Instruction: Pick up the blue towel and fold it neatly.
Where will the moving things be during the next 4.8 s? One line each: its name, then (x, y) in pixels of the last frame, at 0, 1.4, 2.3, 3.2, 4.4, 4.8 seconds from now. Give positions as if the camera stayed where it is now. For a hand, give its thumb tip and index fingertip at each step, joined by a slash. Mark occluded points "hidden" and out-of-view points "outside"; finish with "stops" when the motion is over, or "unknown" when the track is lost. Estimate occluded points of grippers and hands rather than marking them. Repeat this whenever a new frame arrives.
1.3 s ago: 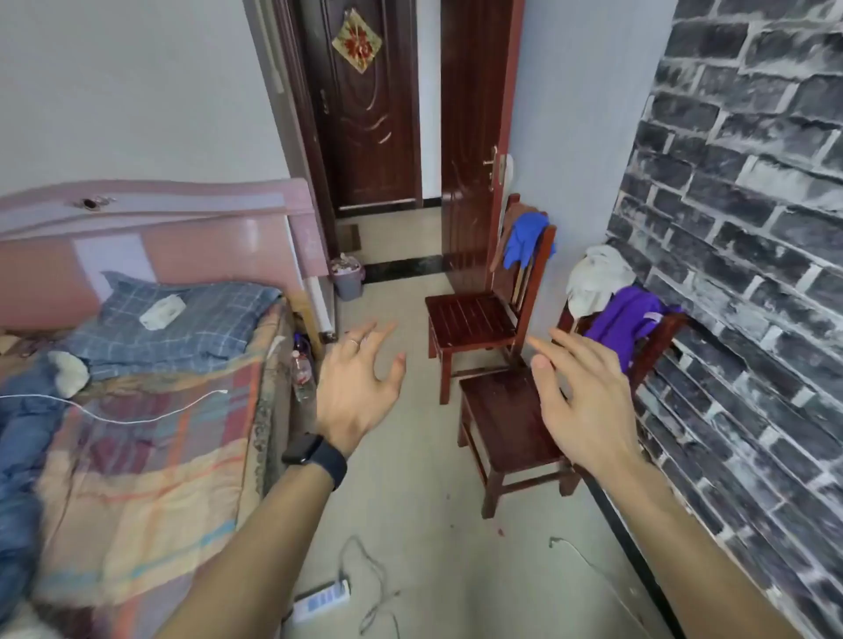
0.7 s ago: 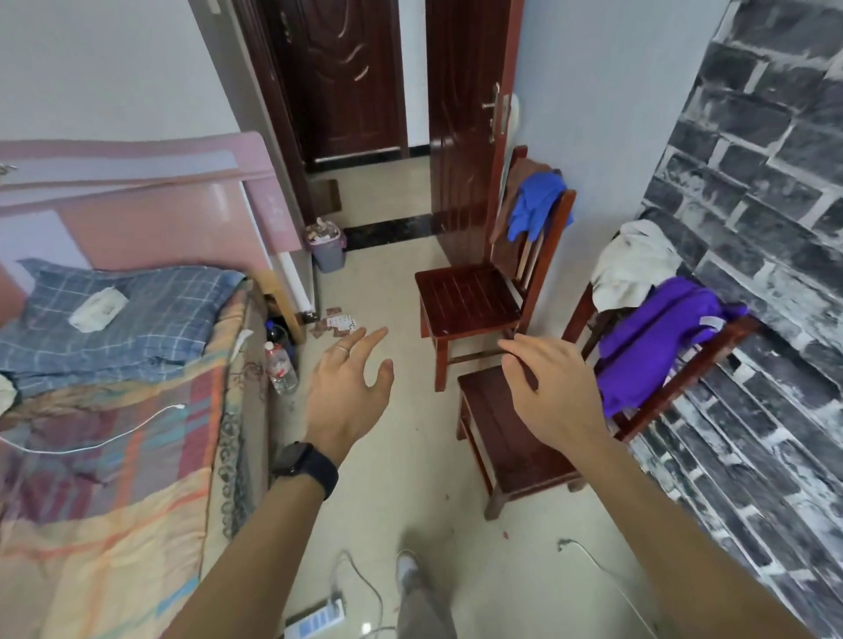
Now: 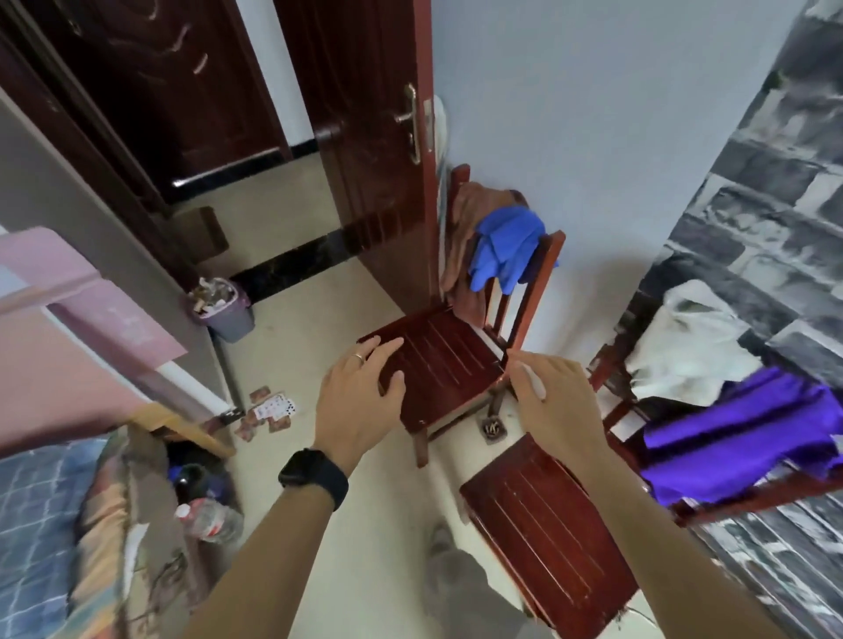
blue towel: (506, 246) (524, 209) (412, 273) (364, 249) (395, 284) (372, 289)
left hand: (397, 374)/(397, 340) (481, 206)/(501, 196) (412, 248)/(424, 244) (362, 223)/(376, 229) (382, 230)/(389, 238) (365, 234)/(358, 238)
right hand: (523, 360)/(509, 374) (536, 198)/(539, 182) (423, 269)/(463, 280) (400, 223)/(397, 221) (413, 263)/(413, 271) (438, 283)/(452, 292)

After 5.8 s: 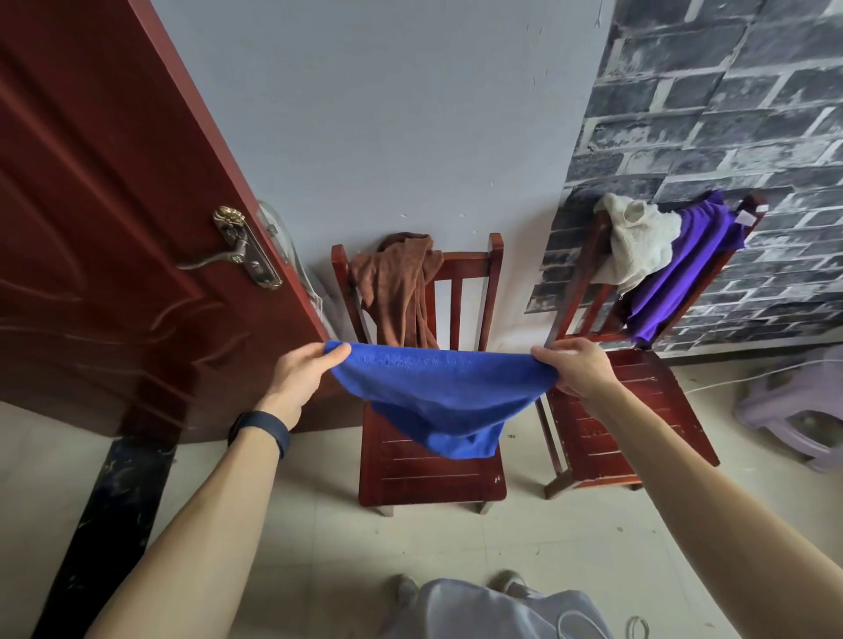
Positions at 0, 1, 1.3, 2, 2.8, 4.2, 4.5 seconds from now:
blue towel: (445, 393) (425, 371) (411, 364) (411, 394) (418, 481) (429, 426) (430, 427)
left hand: (349, 346)/(342, 346) (324, 340)/(320, 330) (315, 339)/(305, 320) (317, 379)/(314, 353) (333, 437)/(327, 442) (371, 462)/(367, 468) (371, 472)/(373, 475)
right hand: (533, 349)/(545, 353) (536, 340)/(527, 317) (531, 342)/(519, 311) (522, 349)/(512, 334) (524, 436)/(514, 433) (484, 468)/(490, 471) (494, 470)/(501, 475)

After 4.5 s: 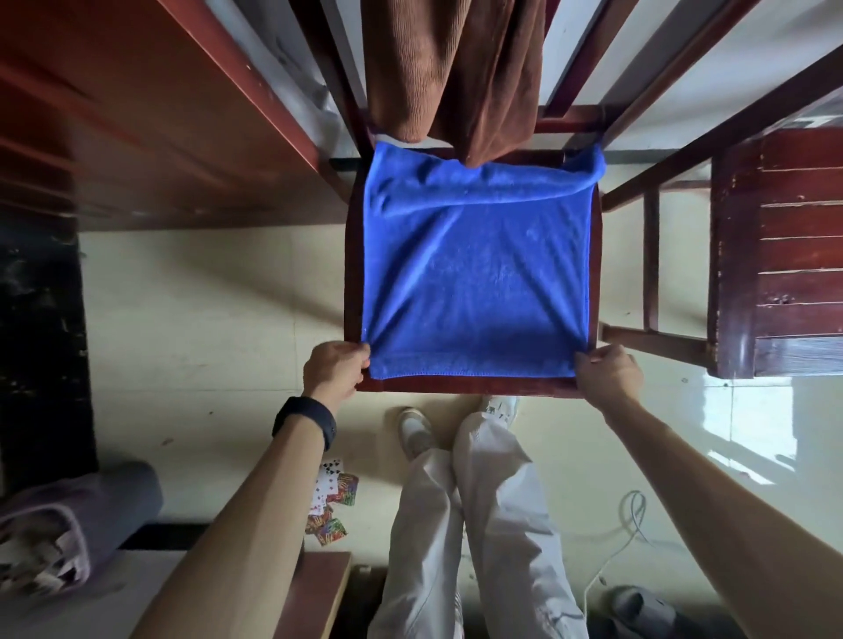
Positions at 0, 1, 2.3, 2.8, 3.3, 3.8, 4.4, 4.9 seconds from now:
blue towel: (477, 270) (482, 266) (483, 281) (483, 280) (480, 282) (481, 290) (544, 573) (591, 628)
left hand: (365, 346)/(368, 353) (356, 350)/(353, 352) (380, 382)/(376, 380) (379, 368)/(362, 376) (370, 373)/(370, 378) (349, 382)/(336, 388) (190, 506)/(189, 452) unknown
right hand: (585, 356)/(591, 360) (594, 363)/(588, 370) (590, 393)/(582, 384) (588, 391)/(593, 387) (579, 402)/(581, 402) (613, 392)/(625, 400) outside outside

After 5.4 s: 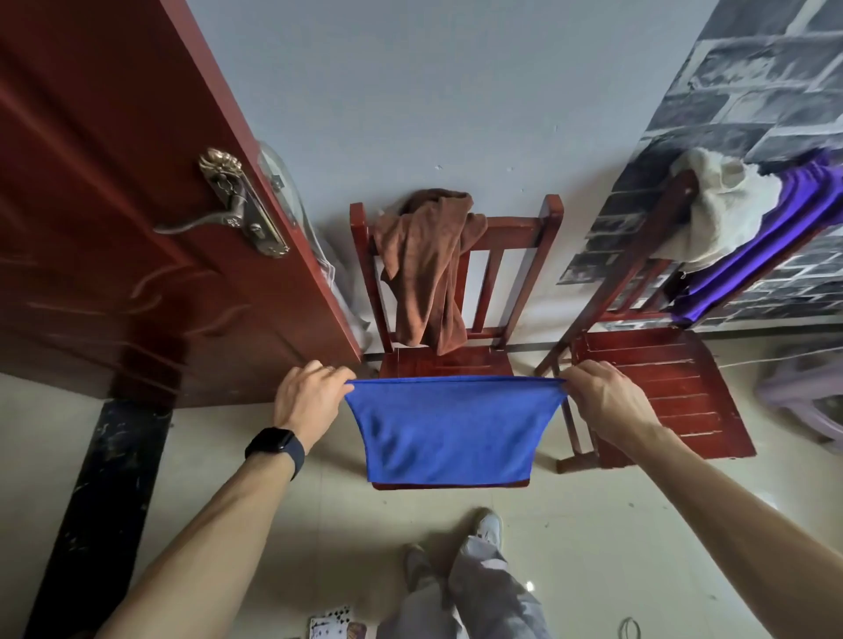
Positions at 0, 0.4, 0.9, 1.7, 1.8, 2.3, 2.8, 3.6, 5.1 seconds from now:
blue towel: (450, 428) (454, 355) (447, 430) (446, 440) (446, 442) (447, 442) (448, 442) (445, 441) (459, 432)
left hand: (344, 393)/(344, 387) (356, 356)/(356, 353) (365, 488)/(370, 481) (386, 418)/(384, 422) (385, 414)/(383, 420) (384, 410)/(382, 419) (383, 409)/(376, 413) (428, 438)/(415, 417) (438, 497)/(429, 498)
right hand: (571, 383)/(563, 377) (569, 351)/(565, 348) (547, 480)/(544, 479) (508, 410)/(510, 413) (508, 408)/(511, 413) (512, 411)/(515, 417) (509, 405)/(514, 413) (462, 433)/(470, 411) (501, 488)/(508, 487)

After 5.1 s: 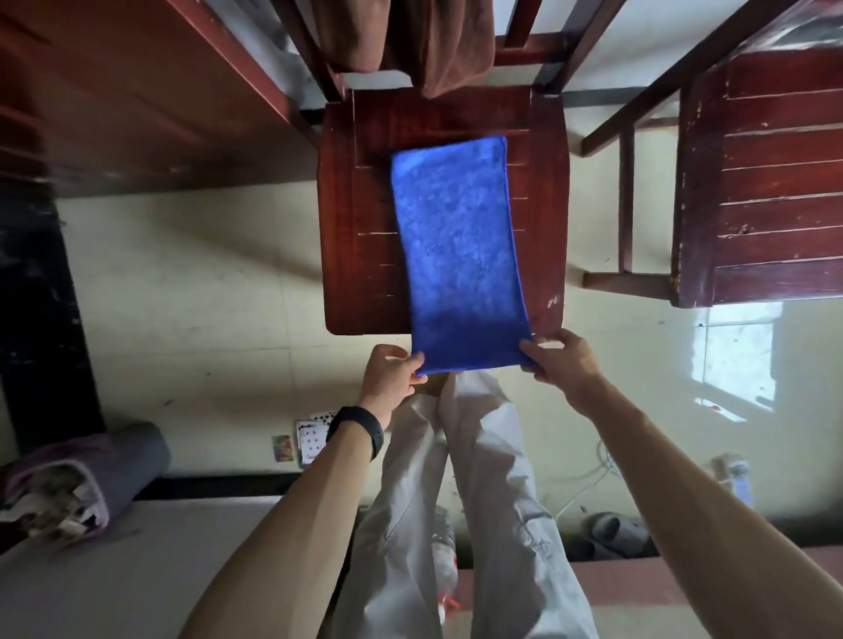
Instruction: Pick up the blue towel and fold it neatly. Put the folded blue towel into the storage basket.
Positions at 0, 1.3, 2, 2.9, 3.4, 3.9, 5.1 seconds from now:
blue towel: (461, 257) (460, 257) (464, 250) (460, 257) (460, 256) (479, 253) hidden
left hand: (422, 355)/(408, 358) (409, 202)/(405, 225) (454, 266)/(446, 224) (413, 236)/(393, 233) (416, 241)/(402, 237) (427, 234)/(421, 224) unknown
right hand: (521, 343)/(532, 342) (520, 205)/(519, 225) (485, 243)/(494, 220) (512, 245)/(523, 241) (497, 241)/(509, 232) (536, 255)/(534, 242) unknown

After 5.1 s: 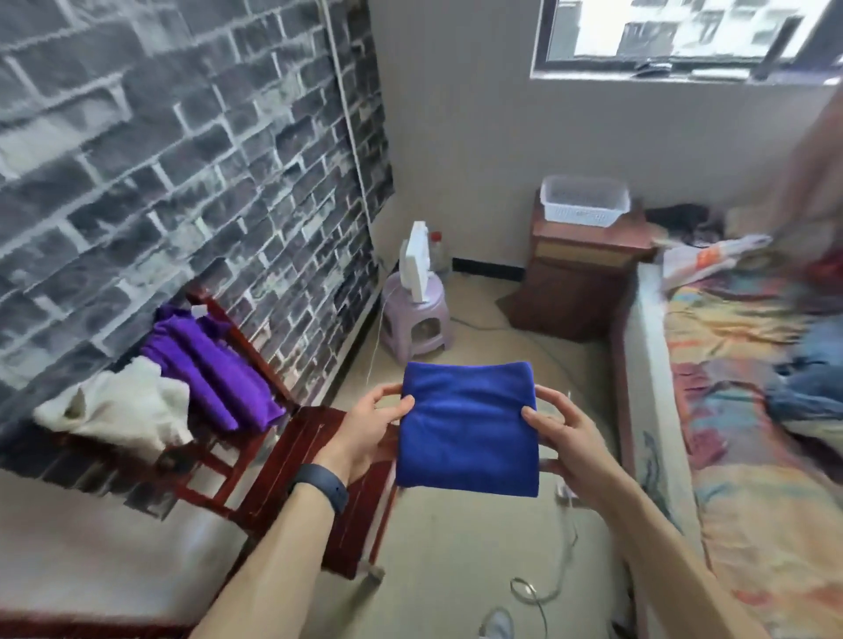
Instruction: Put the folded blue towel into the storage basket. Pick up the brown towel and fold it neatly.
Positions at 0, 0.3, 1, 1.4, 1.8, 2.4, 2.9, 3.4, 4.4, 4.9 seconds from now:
blue towel: (468, 428) (540, 305) (563, 193) (577, 174) (586, 174) (573, 198) (572, 197) (572, 197) hidden hidden
left hand: (414, 399)/(414, 390) (492, 280)/(491, 277) (536, 179)/(534, 181) (555, 161)/(555, 165) (563, 164)/(563, 167) (567, 188)/(561, 187) (561, 207)/(564, 195) (560, 194)/(563, 191) (412, 205)/(392, 201) (402, 342)/(370, 351)
right hand: (523, 413)/(522, 390) (591, 292)/(590, 277) (594, 185)/(597, 185) (604, 167)/(607, 170) (606, 169)/(608, 171) (589, 200)/(593, 203) (585, 211)/(583, 204) (585, 195)/(581, 195) (433, 157)/(422, 160) (384, 255)/(372, 264)

